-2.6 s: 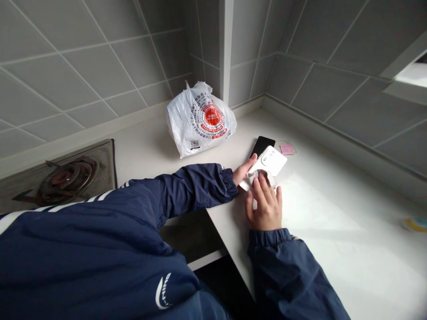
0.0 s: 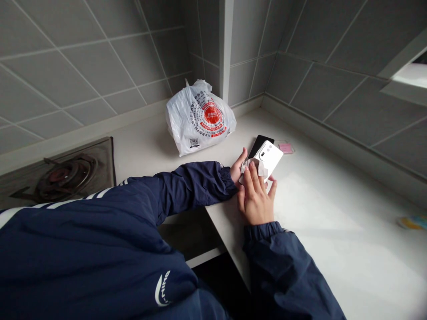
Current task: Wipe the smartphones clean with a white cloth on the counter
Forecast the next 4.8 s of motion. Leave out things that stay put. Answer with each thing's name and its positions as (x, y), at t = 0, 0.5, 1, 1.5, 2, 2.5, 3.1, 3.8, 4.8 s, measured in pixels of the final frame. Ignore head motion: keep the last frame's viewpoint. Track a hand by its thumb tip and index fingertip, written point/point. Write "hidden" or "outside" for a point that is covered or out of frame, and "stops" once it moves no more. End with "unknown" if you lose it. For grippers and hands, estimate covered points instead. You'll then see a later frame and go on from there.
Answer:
white-backed smartphone: (264, 164) (263, 165) (259, 172) (260, 166) (259, 165) (257, 164) (264, 165) (259, 164) (270, 171)
white cloth: (255, 169) (265, 157) (279, 152) (276, 167) (267, 175) (259, 177) (256, 170) (259, 175) (262, 162)
left hand: (244, 151)/(277, 169) (251, 156)/(273, 158) (253, 157)/(277, 163) (252, 155)/(277, 161) (250, 152)/(277, 163) (247, 151)/(277, 165) (246, 152)/(278, 172) (244, 151)/(274, 165) (255, 157)/(276, 156)
right hand: (242, 186)/(245, 166) (253, 171)/(260, 152) (260, 162)/(275, 147) (255, 171)/(272, 160) (244, 178)/(259, 170) (232, 189)/(249, 174) (232, 183)/(246, 165) (238, 184)/(248, 169) (243, 172)/(258, 155)

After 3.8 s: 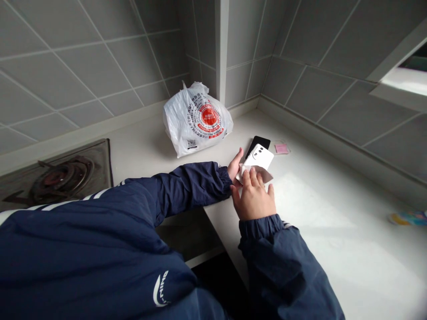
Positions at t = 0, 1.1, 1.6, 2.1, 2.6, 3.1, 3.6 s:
white-backed smartphone: (256, 164) (267, 171) (260, 175) (258, 164) stops
white cloth: (256, 175) (258, 162) (280, 160) (269, 173) (250, 177) (256, 180) (246, 178)
left hand: (241, 152)/(270, 166) (251, 158)/(272, 156) (251, 159)/(271, 173) (250, 155)/(273, 163) (243, 152)/(270, 164) (242, 151)/(271, 164) (242, 151)/(273, 173)
right hand: (235, 185)/(245, 169) (240, 173)/(254, 156) (258, 169)/(276, 154) (243, 178)/(259, 165) (225, 192)/(239, 173) (226, 194)/(245, 175) (219, 201)/(236, 175)

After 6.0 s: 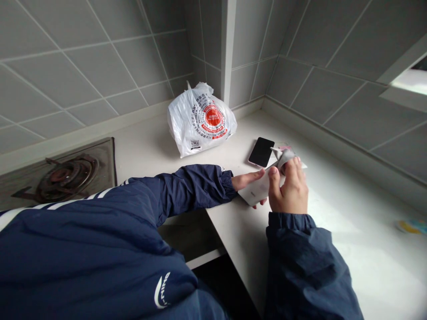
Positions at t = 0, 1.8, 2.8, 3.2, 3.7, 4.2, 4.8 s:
white-backed smartphone: (264, 182) (258, 167) (258, 166) (258, 166) (259, 166) (256, 167) (257, 170)
white cloth: (286, 160) (258, 178) (245, 177) (243, 177) (242, 176) (255, 182) (261, 183)
left hand: (259, 169)/(271, 195) (249, 155)/(272, 172) unknown
right hand: (272, 169)/(284, 153) (246, 188)/(245, 176) (245, 180)/(244, 178) (245, 181)/(244, 177) (242, 178)/(242, 174) (252, 189)/(248, 183) (257, 192)/(255, 182)

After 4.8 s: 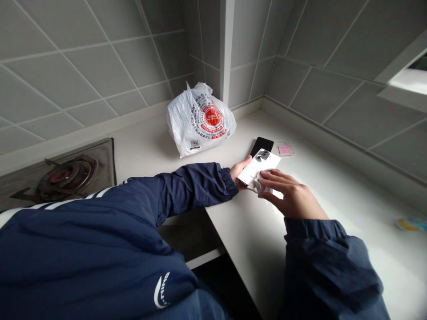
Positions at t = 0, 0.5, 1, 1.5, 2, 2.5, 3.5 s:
white-backed smartphone: (258, 170) (261, 171) (260, 166) (264, 172) (263, 179) (264, 175) (267, 167)
white cloth: (262, 182) (272, 169) (260, 180) (271, 174) (281, 165) (255, 173) (260, 172)
left hand: (250, 158)/(270, 166) (254, 159)/(276, 166) (250, 156)/(274, 164) (256, 161)/(278, 169) (261, 165)/(281, 185) unknown
right hand: (259, 192)/(256, 181) (258, 177)/(271, 165) (246, 184)/(257, 184) (254, 176)/(273, 167) (261, 172)/(279, 157) (245, 180)/(247, 168) (245, 179)/(259, 163)

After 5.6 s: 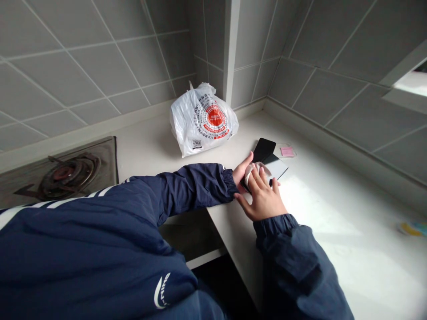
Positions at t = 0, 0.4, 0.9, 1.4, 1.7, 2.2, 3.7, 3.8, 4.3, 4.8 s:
white-backed smartphone: (268, 172) (264, 171) (266, 173) (265, 178) (265, 176) hidden (267, 173) (267, 169) (262, 167) (261, 170)
white cloth: (256, 173) (261, 176) (265, 180) (274, 179) (252, 183) (256, 178) (261, 176) (271, 169) (259, 181) (258, 186)
left hand: (251, 154)/(273, 174) (251, 154)/(272, 168) (260, 162)/(276, 180) (264, 171)/(278, 179) (262, 164)/(280, 191) unknown
right hand: (237, 191)/(246, 168) (247, 186)/(258, 170) (247, 189)/(260, 175) (246, 194)/(265, 174) (233, 200)/(245, 180) (237, 188)/(249, 174) (243, 188)/(257, 173) (249, 179)/(263, 165) (251, 193)/(254, 181) (255, 193)/(255, 187)

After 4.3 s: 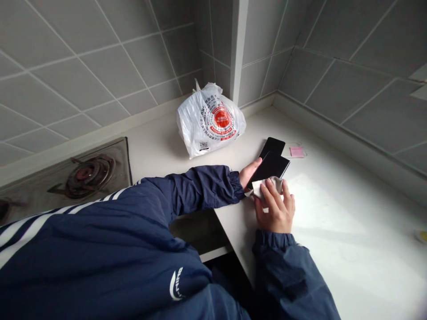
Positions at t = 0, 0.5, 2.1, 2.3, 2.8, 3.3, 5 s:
white-backed smartphone: (269, 172) (268, 174) (276, 174) (278, 175) (294, 166) (295, 154) (300, 155)
white cloth: (266, 187) (265, 192) (275, 203) (276, 204) (300, 189) (301, 172) (285, 180)
black smartphone: (273, 148) (273, 148) (273, 148) (273, 148) (270, 153) (270, 153) (255, 165)
right hand: (257, 198)/(260, 186) (261, 198)/(261, 193) (274, 198)/(278, 194) (278, 198)/(282, 195) (297, 183)/(303, 181) (300, 168)/(302, 167) (294, 184)/(292, 173)

